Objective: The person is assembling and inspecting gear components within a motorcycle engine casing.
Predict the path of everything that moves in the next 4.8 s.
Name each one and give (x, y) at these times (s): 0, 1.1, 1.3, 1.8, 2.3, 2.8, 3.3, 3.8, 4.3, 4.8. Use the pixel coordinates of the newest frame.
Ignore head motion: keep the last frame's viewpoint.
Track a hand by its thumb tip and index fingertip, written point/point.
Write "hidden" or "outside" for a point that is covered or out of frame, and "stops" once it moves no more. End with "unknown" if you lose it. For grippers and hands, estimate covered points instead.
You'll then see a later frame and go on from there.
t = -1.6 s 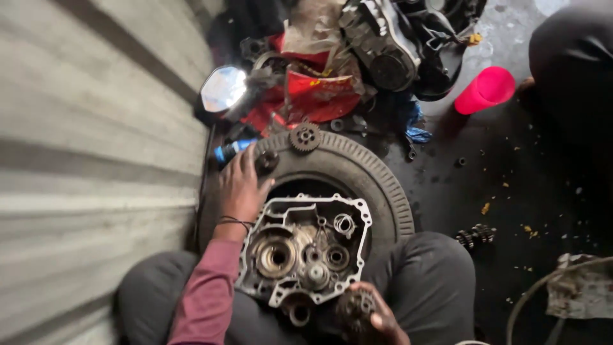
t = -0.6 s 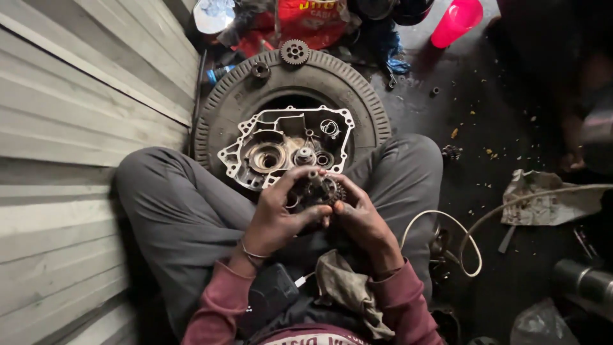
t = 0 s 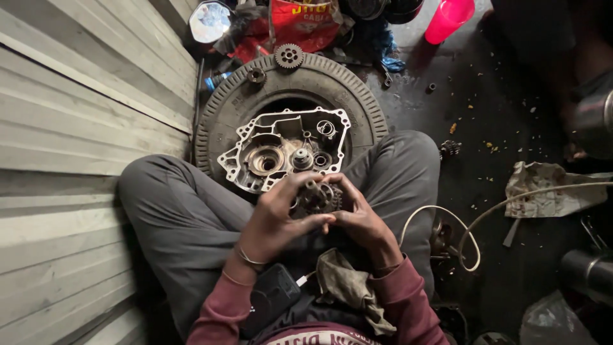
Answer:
steel transmission shaft with gears: (317, 198) (323, 196) (311, 200) (315, 193) (312, 195) (332, 207) (350, 218) (338, 210) (341, 211) (325, 193)
left hand: (331, 220)/(320, 173) (315, 204)/(311, 178) (302, 197)/(301, 173) (310, 206)/(306, 176) (314, 212)/(303, 174) (343, 230)/(326, 183) (362, 244)/(345, 189) (344, 232)/(337, 187) (347, 232)/(343, 184) (319, 193)/(322, 179)
right hand: (328, 214)/(322, 182) (319, 216)/(329, 171) (317, 223)/(319, 183) (311, 217)/(317, 174) (315, 218)/(318, 185) (363, 189)/(327, 196) (373, 192)/(341, 199) (361, 217)/(342, 193) (358, 232)/(346, 181) (389, 190)/(378, 173)

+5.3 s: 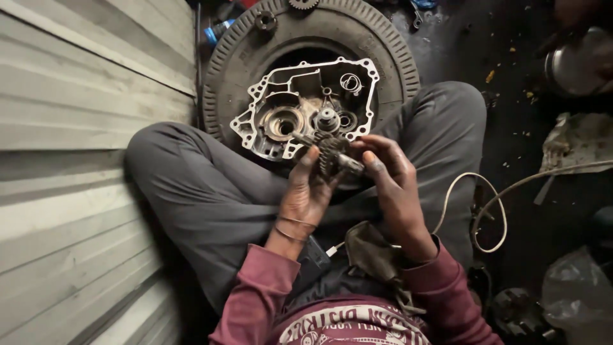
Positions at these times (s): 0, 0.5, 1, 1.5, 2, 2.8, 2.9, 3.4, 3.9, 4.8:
steel transmission shaft with gears: (331, 155) (335, 150) (338, 145) (333, 148) (330, 148) (310, 164) (313, 164) (317, 159) stops
left hand: (314, 153)/(328, 143) (325, 156)/(321, 131) (329, 155)/(319, 130) (325, 157)/(319, 131) (321, 154)/(317, 130) (293, 142)/(310, 137) (296, 142)/(312, 136) (319, 154)/(312, 135) stops
right hand: (369, 154)/(362, 141) (375, 167)/(374, 169) (371, 159)/(365, 152) (370, 157)/(364, 154) (350, 167)/(353, 152) (331, 187)/(335, 188) (330, 188)/(344, 182) (334, 185)/(349, 179) (329, 182)/(336, 172) (344, 169)/(340, 189)

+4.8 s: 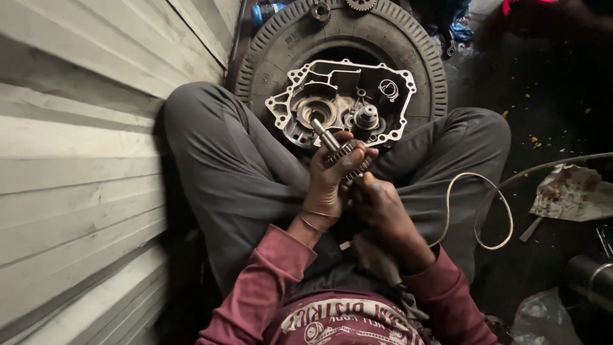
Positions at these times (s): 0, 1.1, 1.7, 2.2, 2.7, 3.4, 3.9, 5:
steel transmission shaft with gears: (347, 161) (333, 161) (334, 159) (336, 158) (336, 156) (343, 158) (345, 164) (342, 157)
left hand: (355, 154)/(351, 136) (308, 136)/(327, 136) (315, 137)/(331, 136) (328, 143)/(330, 135) (341, 151)/(334, 134) (350, 155)/(346, 142) (347, 154)/(342, 143) (306, 136)/(339, 136)
right hand: (366, 176)/(357, 195) (354, 189)/(364, 169) (355, 182)/(361, 169) (360, 183)/(371, 173) (361, 182)/(370, 177) (366, 187)/(370, 185) stops

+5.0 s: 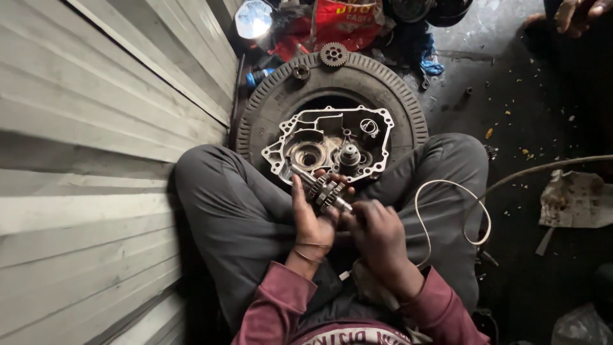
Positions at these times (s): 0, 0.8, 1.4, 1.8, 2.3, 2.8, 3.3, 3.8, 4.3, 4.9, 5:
steel transmission shaft with gears: (327, 191) (380, 207) (392, 228) (388, 215) (372, 209) (300, 167) (297, 165) (301, 175) (346, 204) (364, 229) (367, 229)
small dark steel gear: (301, 73) (301, 73) (301, 73) (301, 73) (301, 73) (301, 73) (304, 75) (307, 90) (420, 216) (410, 236) (410, 239)
left hand: (292, 177)/(321, 172) (339, 198)/(352, 183) (383, 213)/(399, 206) (378, 210)/(396, 204) (365, 198)/(382, 192) (285, 170)/(288, 153) (285, 156)/(295, 144) (289, 154)/(307, 159) (336, 205)/(349, 189) (380, 246)/(370, 201) (381, 248)/(372, 203)
right hand: (351, 215)/(354, 208) (424, 262)/(439, 247) (427, 283)/(434, 275) (426, 257)/(414, 258) (418, 266)/(409, 259) (344, 89)/(341, 83) (298, 74)/(302, 65) (301, 85)/(307, 69) (426, 212)/(421, 202) (407, 246)/(415, 207) (409, 252)/(411, 212)

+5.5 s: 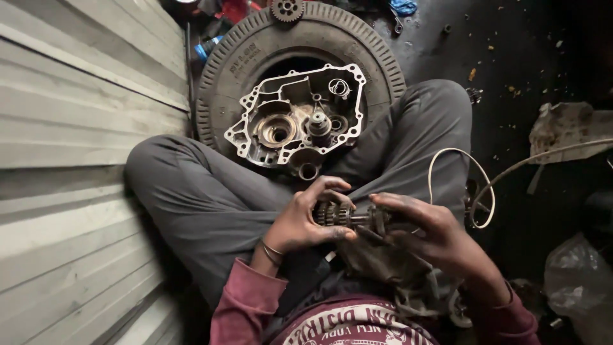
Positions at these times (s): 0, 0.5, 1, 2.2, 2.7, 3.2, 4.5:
steel transmission shaft with gears: (340, 216) (340, 211) hidden hidden hidden (348, 207) (347, 190)
small dark steel gear: (377, 220) (355, 214) hidden hidden hidden hidden (346, 202)
left hand: (354, 236)/(349, 187) (343, 216)/(349, 195) (335, 197)/(351, 187) (342, 189)/(351, 173) unknown
right hand: (391, 238)/(376, 200) (387, 244)/(368, 205) (369, 213)/(349, 201) unknown

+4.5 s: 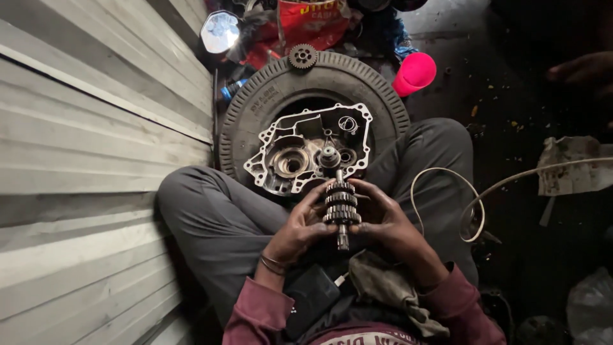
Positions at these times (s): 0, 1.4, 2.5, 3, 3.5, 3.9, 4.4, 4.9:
steel transmission shaft with gears: (342, 206) (355, 201) (369, 193) (371, 194) (389, 210) (394, 206) (384, 183) (370, 183)
small dark steel gear: (342, 218) hidden (362, 200) (366, 199) (387, 216) (394, 216) (374, 187) (354, 180)
left hand: (333, 228)/(337, 181) (355, 220)/(350, 199) (333, 220)/(335, 201) (341, 217)/(339, 198) (358, 242)/(351, 204) (372, 245)/(370, 216) (351, 210)/(348, 201) (328, 194)/(338, 192)
right hand: (352, 232)/(346, 182) (375, 188)/(343, 191) (403, 171)/(360, 176) (402, 175)/(365, 173) (411, 179)/(389, 182) (416, 176)/(402, 185) (426, 163)/(406, 152) (424, 169)/(382, 153)

